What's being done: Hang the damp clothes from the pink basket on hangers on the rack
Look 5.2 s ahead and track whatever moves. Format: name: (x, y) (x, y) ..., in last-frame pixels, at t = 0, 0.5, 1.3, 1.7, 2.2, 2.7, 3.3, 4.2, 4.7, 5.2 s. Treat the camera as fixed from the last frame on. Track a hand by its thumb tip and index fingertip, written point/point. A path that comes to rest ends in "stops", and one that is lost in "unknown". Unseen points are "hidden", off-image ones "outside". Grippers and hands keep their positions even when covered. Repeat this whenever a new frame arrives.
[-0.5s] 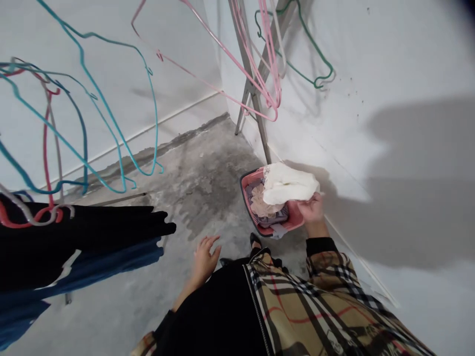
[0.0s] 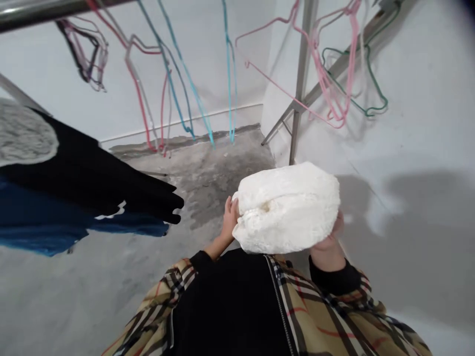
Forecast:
cream lace top: (273, 209) (169, 244) (174, 253) (172, 244) (173, 237) (165, 273) (131, 297) (143, 291) (138, 293) (128, 295)
white wire hanger: (156, 89) (156, 89) (156, 89) (156, 89) (156, 89) (156, 89) (159, 89) (189, 53) (196, 79) (196, 79)
bunch of blue hangers: (197, 84) (197, 84) (197, 84) (197, 84) (197, 84) (197, 84) (197, 84) (220, 63) (218, 82) (218, 82)

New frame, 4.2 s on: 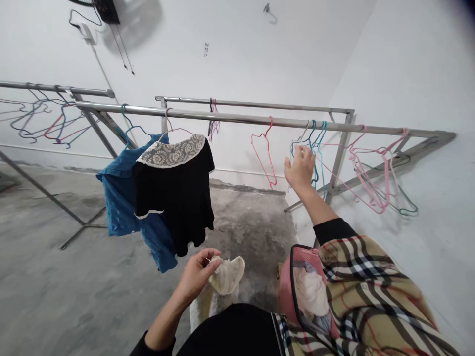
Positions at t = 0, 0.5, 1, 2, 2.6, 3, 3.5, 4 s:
cream lace top: (221, 284) (220, 282) (211, 280) (222, 256) (244, 270) (229, 273) (231, 272) (228, 268)
red hanger: (264, 154) hidden hidden (245, 266) (255, 256) (252, 255) (245, 250) (234, 246)
white wire hanger: (301, 146) (297, 156) stops
bunch of blue hangers: (312, 153) (305, 160) stops
left hand: (221, 260)/(220, 255) (211, 259)/(214, 250) (206, 254)/(208, 246) (223, 250)/(226, 241) (235, 259)/(234, 254) (225, 259)/(226, 251) (217, 257)/(220, 250) (203, 253)/(202, 248)

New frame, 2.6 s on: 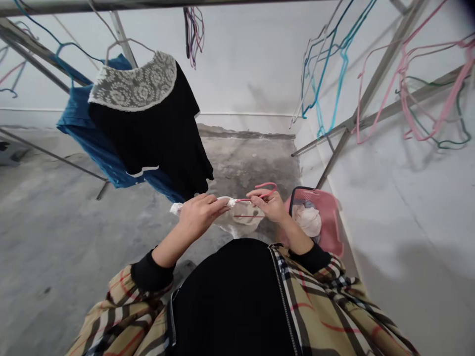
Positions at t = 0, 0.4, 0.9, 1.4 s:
cream lace top: (237, 216) (220, 220) (227, 216) (224, 213)
red hanger: (249, 203) (247, 201) (240, 197) (228, 194)
left hand: (227, 207)/(227, 202) (215, 208)/(217, 200) (206, 207)/(209, 200) (194, 203)/(194, 199)
right hand: (251, 197)/(249, 201) (269, 195)/(267, 191) (250, 197)/(251, 197) (268, 191)/(267, 195)

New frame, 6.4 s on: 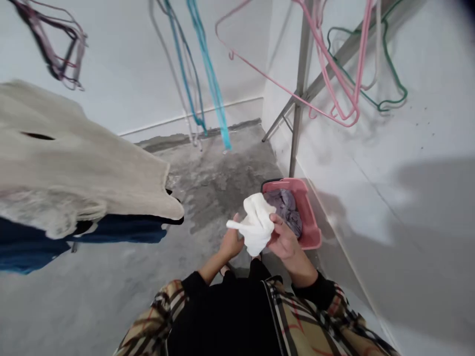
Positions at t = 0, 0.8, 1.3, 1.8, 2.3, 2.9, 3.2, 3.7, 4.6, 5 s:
white knit top: (256, 223) (150, 264) (160, 251) (176, 235) (140, 270) (163, 274) (175, 263) (181, 244) (183, 242) (182, 249)
left hand: (248, 237)/(244, 217) (138, 230)/(162, 227) (123, 237)/(142, 227) (107, 232)/(114, 219) (90, 241)/(91, 218) (152, 246)/(157, 230) (147, 239)/(156, 228) (169, 237)/(177, 225) (162, 236)/(154, 234) (141, 249)/(140, 228)
right hand: (271, 224)/(270, 218) (167, 242)/(169, 224) (175, 219)/(186, 209) unknown

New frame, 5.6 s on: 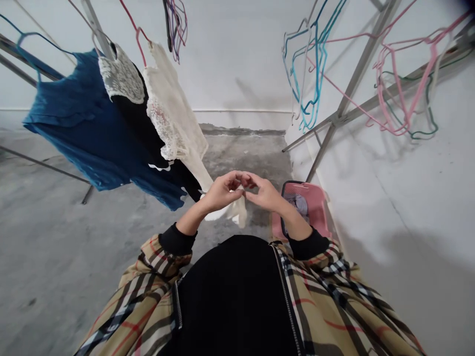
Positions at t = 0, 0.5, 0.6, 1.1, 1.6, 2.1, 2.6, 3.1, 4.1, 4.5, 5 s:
white knit top: (234, 208) (244, 207) (247, 205) (244, 195) (223, 207) (218, 222) (216, 210) (201, 197) (215, 189) (213, 197) (221, 198)
white wire hanger: (295, 61) (295, 61) (295, 61) (295, 61) (295, 61) (297, 62) (265, 49) (259, 169) (249, 172) (253, 170) (254, 171)
left hand: (243, 191)/(245, 179) (233, 197)/(237, 190) (230, 199)/(234, 193) (213, 184)/(214, 183) (216, 190)/(214, 187) (216, 194)/(210, 195) (217, 184)/(213, 189) (199, 170)/(198, 173) (213, 167)/(215, 162) (219, 168)/(221, 162) (217, 176)/(218, 170)
right hand: (246, 192)/(240, 178) (247, 183)/(246, 187) (251, 181)/(251, 186) (278, 177)/(278, 182) (289, 143)/(287, 132) (290, 116)/(290, 110) (305, 98)/(292, 116) (327, 197)/(319, 204) (306, 187)/(298, 192) (274, 183)/(283, 178) (249, 190)/(249, 190)

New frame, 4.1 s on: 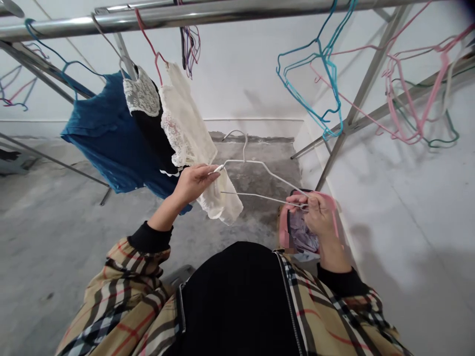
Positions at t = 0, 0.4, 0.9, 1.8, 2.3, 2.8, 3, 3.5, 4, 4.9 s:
white knit top: (219, 196) (216, 203) (225, 204) (234, 209) (245, 202) (258, 196) (258, 196) (250, 205) (260, 202) (239, 139)
white wire hanger: (251, 180) (255, 178) (256, 179) (243, 190) (237, 180) (262, 160) (260, 161) (261, 174) (264, 157) (219, 59)
left hand: (218, 174)/(220, 170) (223, 176)/(225, 170) (220, 183)/(221, 177) (204, 195)/(206, 189) (206, 189)/(206, 181) (210, 187)/(203, 183) (198, 181)/(200, 180) (181, 176)/(183, 182) (190, 183)/(186, 179) (220, 208)/(218, 201)
right hand: (310, 196)/(302, 201) (278, 191)/(288, 186) (253, 198)/(253, 197) (284, 189)/(282, 185) (289, 193)/(283, 192) (314, 192)/(309, 189) (314, 194)/(309, 191) (317, 204)/(312, 203) (318, 195)/(315, 189) (233, 95)/(230, 85)

